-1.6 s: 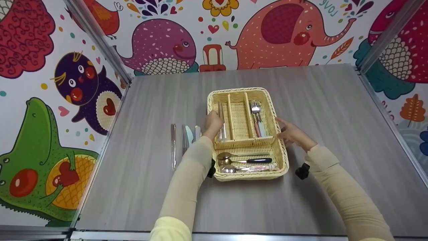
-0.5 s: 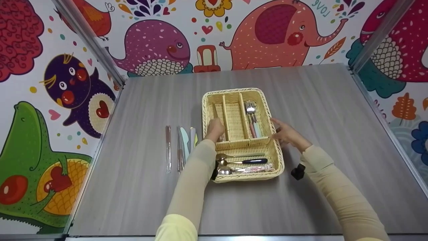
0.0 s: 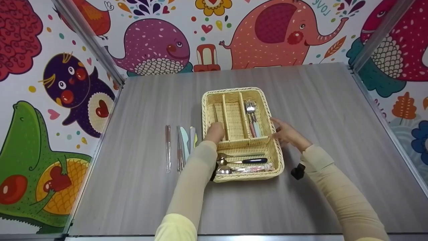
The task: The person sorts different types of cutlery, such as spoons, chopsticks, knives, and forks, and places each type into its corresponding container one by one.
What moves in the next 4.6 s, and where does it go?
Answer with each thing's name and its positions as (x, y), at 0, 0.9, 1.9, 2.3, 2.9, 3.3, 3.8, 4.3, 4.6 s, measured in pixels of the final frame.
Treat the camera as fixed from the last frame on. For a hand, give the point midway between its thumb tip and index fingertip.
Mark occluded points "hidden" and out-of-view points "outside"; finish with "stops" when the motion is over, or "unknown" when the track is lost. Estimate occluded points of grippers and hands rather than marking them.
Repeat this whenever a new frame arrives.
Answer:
brown-handled chopsticks: (168, 147) (168, 147) (167, 148) (165, 148) (182, 122) (200, 113) (216, 122) stops
left hand: (221, 136) (187, 118) (170, 152) (169, 149) (185, 125) (202, 113) (221, 118) (220, 130) (221, 128)

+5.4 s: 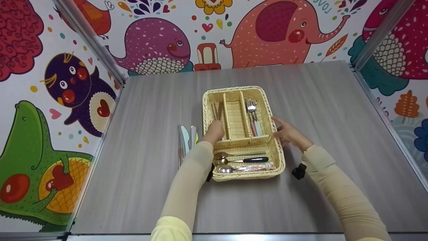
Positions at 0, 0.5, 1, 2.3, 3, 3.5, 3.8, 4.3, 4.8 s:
silver metal chopsticks: (179, 146) (179, 146) hidden (180, 148) (178, 142) (203, 119) (223, 121) (219, 121) (220, 119)
left hand: (221, 134) (222, 134) (202, 115) (181, 154) (179, 147) (203, 126) (223, 125) (219, 122) (219, 128)

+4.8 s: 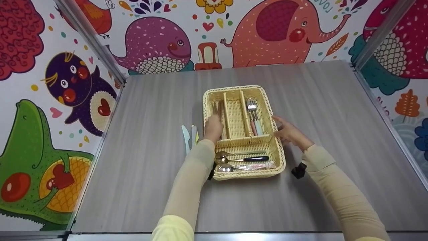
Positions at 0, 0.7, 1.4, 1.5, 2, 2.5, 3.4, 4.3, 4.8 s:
light blue knife: (187, 141) (187, 141) (187, 141) (187, 141) (187, 141) (187, 145) (189, 111) (226, 103) (236, 112)
left hand: (220, 127) (221, 129) (221, 132) (218, 127) (187, 134) (186, 148) (190, 117) (221, 111) (213, 131)
right hand: (273, 128) (273, 128) (272, 128) (273, 128) (272, 128) (272, 128) (267, 117) (234, 126) (242, 126)

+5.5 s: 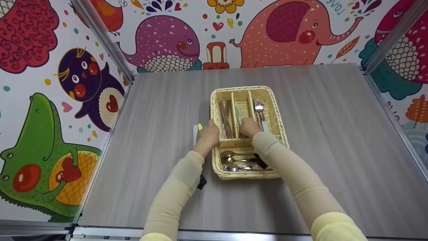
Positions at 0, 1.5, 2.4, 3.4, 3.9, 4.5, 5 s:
pale gray knife: (195, 136) (197, 144) (212, 107) (248, 117) stops
left hand: (218, 142) (195, 158) (213, 120) (250, 129) (253, 134) (251, 131) (202, 117)
right hand: (243, 132) (280, 129) (280, 132) stops

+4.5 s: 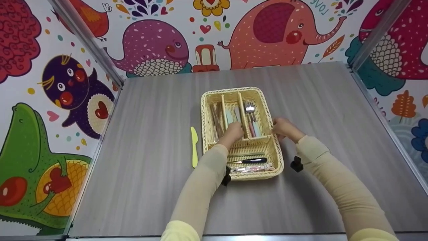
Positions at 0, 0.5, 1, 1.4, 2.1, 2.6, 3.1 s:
yellow knife: (195, 147) (195, 147) (194, 146) (194, 142) (197, 115) (233, 117) (234, 120)
left hand: (242, 132) (193, 121) (193, 158) (192, 160) (200, 128) (235, 125) (236, 137)

